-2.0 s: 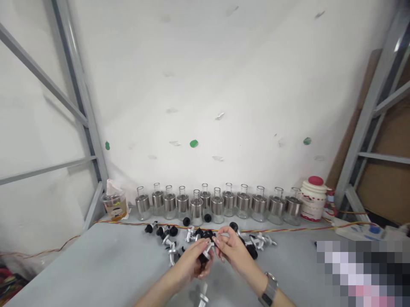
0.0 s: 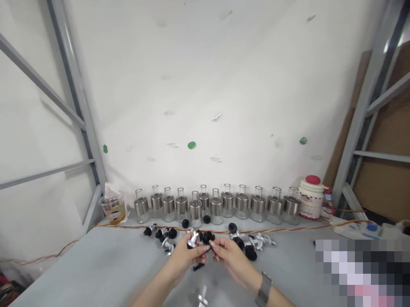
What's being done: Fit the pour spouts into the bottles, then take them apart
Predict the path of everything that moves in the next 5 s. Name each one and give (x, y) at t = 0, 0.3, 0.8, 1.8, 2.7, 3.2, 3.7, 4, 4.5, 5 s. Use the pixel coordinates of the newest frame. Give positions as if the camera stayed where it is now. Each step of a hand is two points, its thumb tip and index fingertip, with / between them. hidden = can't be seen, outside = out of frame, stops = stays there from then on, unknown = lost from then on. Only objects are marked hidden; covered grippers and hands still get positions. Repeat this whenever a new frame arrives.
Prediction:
silver pour spout with black stopper: (193, 240) (194, 240) (204, 250) (207, 251) (205, 256) stops
left hand: (208, 246)/(198, 244) (208, 244)/(198, 242) (210, 254)/(212, 249) (207, 246)/(211, 254) (203, 242)/(208, 240) (206, 246)/(211, 243) (205, 246)/(212, 244) (203, 243)/(209, 241) (204, 249)/(212, 248) (204, 247)/(213, 251)
right hand: (212, 241)/(214, 250) (211, 241)/(214, 255) (217, 242)/(217, 248) (214, 246)/(217, 259) (212, 246)/(213, 261) (216, 249)/(215, 261) (217, 249)/(214, 259) (215, 247)/(215, 261) (214, 250)/(215, 265) (215, 251)/(211, 259)

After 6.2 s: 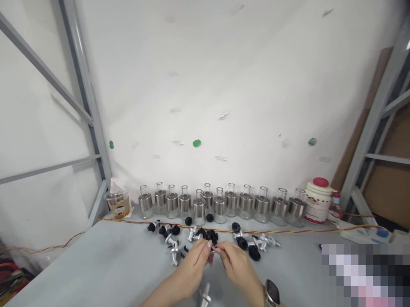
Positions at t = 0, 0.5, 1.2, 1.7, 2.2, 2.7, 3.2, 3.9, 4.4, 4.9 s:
silver pour spout with black stopper: (210, 253) (209, 255) (201, 250) (173, 222) (175, 220) stops
silver pour spout: (206, 296) (206, 296) (206, 296) (206, 296) (206, 296) (205, 276) (218, 240) (217, 236) (209, 244) (210, 246)
black rubber stopper: (176, 230) (176, 230) (176, 230) (176, 230) (176, 230) (177, 226) (190, 225) (196, 235) (202, 242) (203, 242)
left hand: (209, 243)/(213, 261) (208, 244)/(217, 251) (211, 238)/(205, 255) (173, 223)/(174, 223) (171, 221)/(171, 215) (178, 228)/(177, 221) (196, 228)/(193, 222) (197, 229)/(197, 227) (203, 234)/(208, 232) (208, 245)/(207, 230)
right hand: (220, 249)/(216, 253) (219, 248)/(216, 252) (222, 246)/(215, 239) (226, 236)/(221, 230) (210, 263)/(202, 258) (208, 286)/(203, 270) (219, 237)/(215, 238) (223, 235)/(222, 237) (212, 246)/(213, 249) (211, 252)/(211, 252)

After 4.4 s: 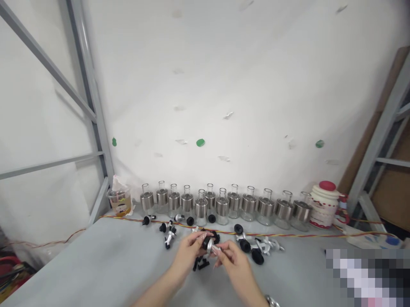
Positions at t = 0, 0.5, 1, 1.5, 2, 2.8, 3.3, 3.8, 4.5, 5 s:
silver pour spout: (211, 246) (213, 248) (213, 251) (211, 255) (191, 230) (194, 233) (207, 246) (213, 256) (190, 233) (197, 233)
black rubber stopper: (206, 244) (206, 244) (208, 246) hidden hidden (191, 231) (201, 250) hidden hidden (195, 240)
black spout lever cap: (204, 264) hidden hidden hidden (204, 264) (212, 257) (219, 256) (220, 250) hidden hidden
left hand: (206, 235)/(211, 233) (211, 247)/(210, 231) (209, 251)/(212, 239) (209, 251)/(218, 249) (189, 219)/(195, 225) (200, 225)/(199, 229) (217, 250)/(210, 249) (224, 266)/(218, 260) (203, 227)/(191, 236) (208, 233)/(202, 232)
right hand: (215, 248)/(216, 251) (214, 254)/(214, 254) (212, 259)/(215, 260) (213, 268)/(207, 266) (211, 265)/(203, 258) (219, 257)/(217, 258) (223, 237)/(222, 236) (220, 247)/(218, 239) (211, 256)/(212, 251) (217, 253)/(217, 256)

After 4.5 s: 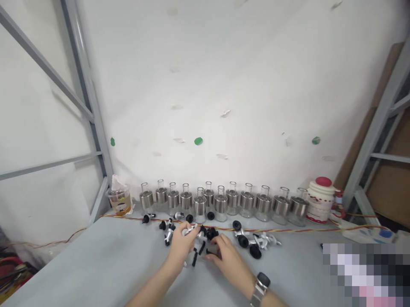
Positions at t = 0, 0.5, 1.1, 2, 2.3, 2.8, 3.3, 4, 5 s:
silver pour spout: (189, 230) (196, 230) (209, 248) (207, 248) (210, 246) (209, 252) (208, 259) (176, 225) (173, 226)
black rubber stopper: hidden (193, 236) hidden hidden hidden hidden (204, 265) hidden (176, 231)
silver pour spout: (185, 260) (185, 260) (185, 260) (185, 260) (185, 260) (185, 260) (185, 260) (185, 260) (204, 231)
left hand: (201, 224)/(190, 233) (207, 230)/(200, 229) (217, 250)/(215, 251) (213, 246)/(211, 251) (213, 243)/(211, 253) (211, 238)/(214, 246) (213, 241)/(213, 250) (184, 228)/(181, 222) (208, 233)/(205, 226)
right hand: (209, 251)/(210, 246) (216, 248)/(215, 251) (222, 238)/(227, 245) (219, 241)/(219, 243) (218, 239)/(216, 241) (215, 241)/(214, 251) (217, 246)/(219, 255) (219, 238)/(216, 234) (220, 235)/(216, 225)

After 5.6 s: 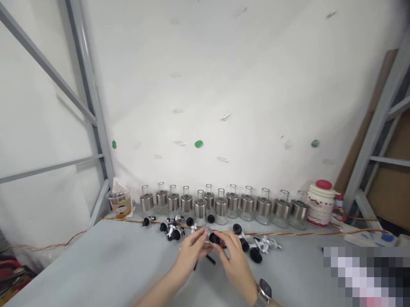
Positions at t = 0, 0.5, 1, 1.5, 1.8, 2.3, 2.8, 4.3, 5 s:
silver pour spout: (207, 235) (207, 246) (204, 243) (198, 236) (196, 226) (199, 236) (211, 253) (214, 256) (214, 255)
black rubber stopper: (215, 239) (211, 243) (203, 235) (195, 229) (194, 232) (195, 242) hidden hidden hidden
black spout lever cap: hidden hidden (221, 245) (221, 245) (220, 245) (219, 236) (218, 250) (221, 249) (218, 252)
left hand: (206, 233)/(209, 228) (217, 247)/(213, 238) (208, 238)/(206, 231) (199, 227)/(199, 226) (199, 228)/(197, 223) (210, 237)/(207, 239) (218, 256)/(213, 258) (218, 257)/(219, 252) (219, 260)/(221, 256)
right hand: (218, 243)/(213, 233) (217, 250)/(208, 238) (219, 254)/(213, 231) (227, 243)/(219, 235) (220, 247)/(220, 243) (223, 235)/(224, 240) (220, 242)/(222, 246) (225, 237)/(229, 242) (223, 240)/(222, 235)

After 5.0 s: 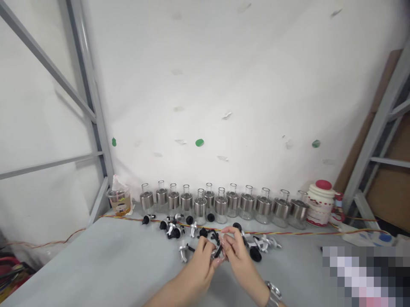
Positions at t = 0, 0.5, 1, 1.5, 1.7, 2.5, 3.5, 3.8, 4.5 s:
silver pour spout: (214, 253) (213, 251) (215, 252) (216, 258) (216, 253) (189, 227) (206, 242) (216, 256) (211, 249)
black rubber stopper: hidden hidden hidden hidden hidden (188, 236) (205, 251) (216, 266) (210, 259)
black spout lever cap: (218, 251) (216, 247) (217, 247) (217, 255) (218, 251) (189, 221) (208, 231) (216, 242) (213, 237)
left hand: (219, 258)/(221, 254) (215, 251)/(219, 253) (215, 251)/(217, 255) (218, 258)/(220, 264) (214, 249)/(217, 260) (189, 221)/(189, 224) (206, 231)/(210, 235) (215, 243)/(222, 247) (211, 237)/(219, 247)
right hand: (223, 239)/(222, 234) (224, 242)/(220, 235) (224, 246)/(220, 238) (225, 254)/(220, 259) (226, 253)/(223, 243) (221, 246)/(217, 244) (223, 233)/(220, 233) (221, 240)/(219, 242) (220, 244)/(212, 239)

